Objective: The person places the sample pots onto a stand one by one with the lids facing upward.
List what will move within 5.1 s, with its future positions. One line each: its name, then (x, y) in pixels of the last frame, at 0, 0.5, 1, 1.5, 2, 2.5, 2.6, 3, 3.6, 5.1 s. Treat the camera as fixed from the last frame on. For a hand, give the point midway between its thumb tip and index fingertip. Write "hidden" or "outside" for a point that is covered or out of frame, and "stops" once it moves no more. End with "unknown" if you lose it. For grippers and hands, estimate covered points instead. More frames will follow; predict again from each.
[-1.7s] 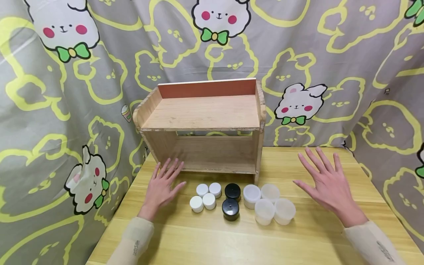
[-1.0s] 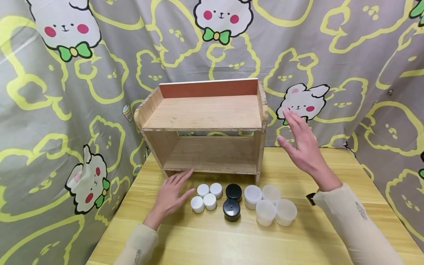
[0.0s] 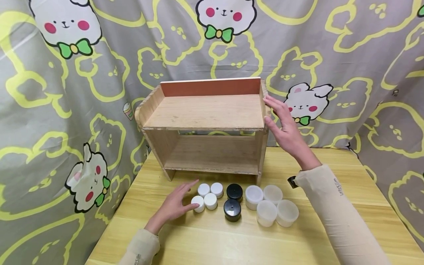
small white sample pot: (198, 204) (198, 204) (198, 204) (198, 203) (198, 201) (196, 194) (195, 191) (194, 181) (188, 160) (178, 101)
left hand: (198, 194) (198, 199) (201, 201) (201, 202) (199, 201) (198, 193) (198, 190) (196, 180) (190, 157) (178, 97)

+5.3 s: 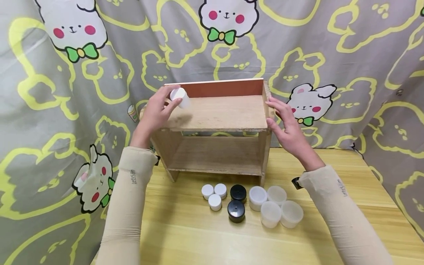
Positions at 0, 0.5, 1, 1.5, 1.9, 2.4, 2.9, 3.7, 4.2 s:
small white sample pot: (180, 98) (178, 90) (177, 89) (177, 94) stops
left hand: (179, 92) (177, 83) (175, 82) (176, 87) (176, 91) stops

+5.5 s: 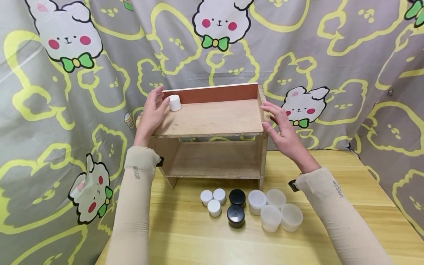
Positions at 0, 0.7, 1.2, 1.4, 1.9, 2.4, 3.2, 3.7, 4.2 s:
small white sample pot: (207, 197) (207, 197) (207, 197) (207, 197) (207, 197) (208, 196) (207, 196) (207, 190) (208, 183)
left hand: (166, 91) (178, 123) (201, 167) (207, 181) (208, 192) (209, 195) (209, 196) (208, 189) (208, 183)

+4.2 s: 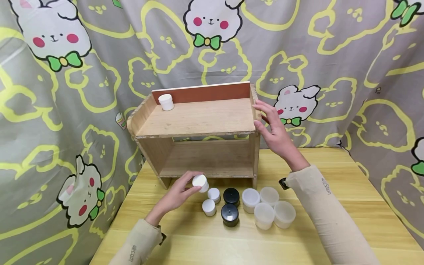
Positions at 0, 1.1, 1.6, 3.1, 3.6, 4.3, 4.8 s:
small white sample pot: (200, 183) (195, 164) (185, 146) (154, 102) (154, 102) (159, 107) (160, 109)
left hand: (202, 182) (197, 164) (185, 145) (155, 97) (155, 97) (158, 101) (158, 102)

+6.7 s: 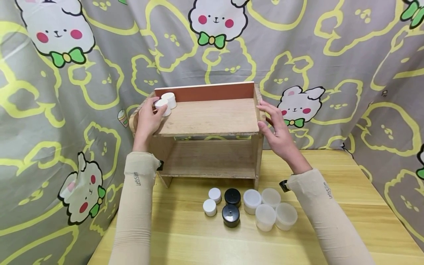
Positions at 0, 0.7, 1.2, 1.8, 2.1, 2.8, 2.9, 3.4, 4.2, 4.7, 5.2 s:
small white sample pot: (210, 207) (210, 207) (210, 207) (210, 207) (210, 207) (209, 207) (209, 207) (210, 206) (209, 197) (207, 187) (206, 178)
left hand: (161, 101) (162, 98) (185, 134) (212, 182) (214, 199) (213, 209) (213, 209) (214, 209) (214, 199) (212, 189) (210, 179)

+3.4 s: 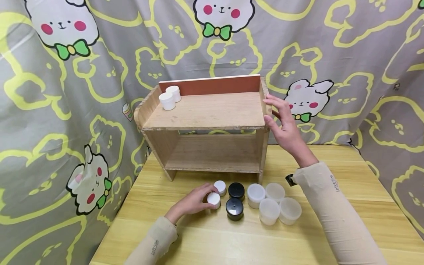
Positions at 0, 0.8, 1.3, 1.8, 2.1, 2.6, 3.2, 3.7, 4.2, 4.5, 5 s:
small white sample pot: (214, 200) (214, 191) (212, 181) (211, 173) (211, 169) (207, 157) (200, 135) (195, 118) (192, 104) (190, 96) (183, 86)
left hand: (218, 203) (218, 193) (216, 183) (215, 173) (214, 169) (210, 156) (201, 132) (197, 115) (195, 99) (191, 91) (185, 80)

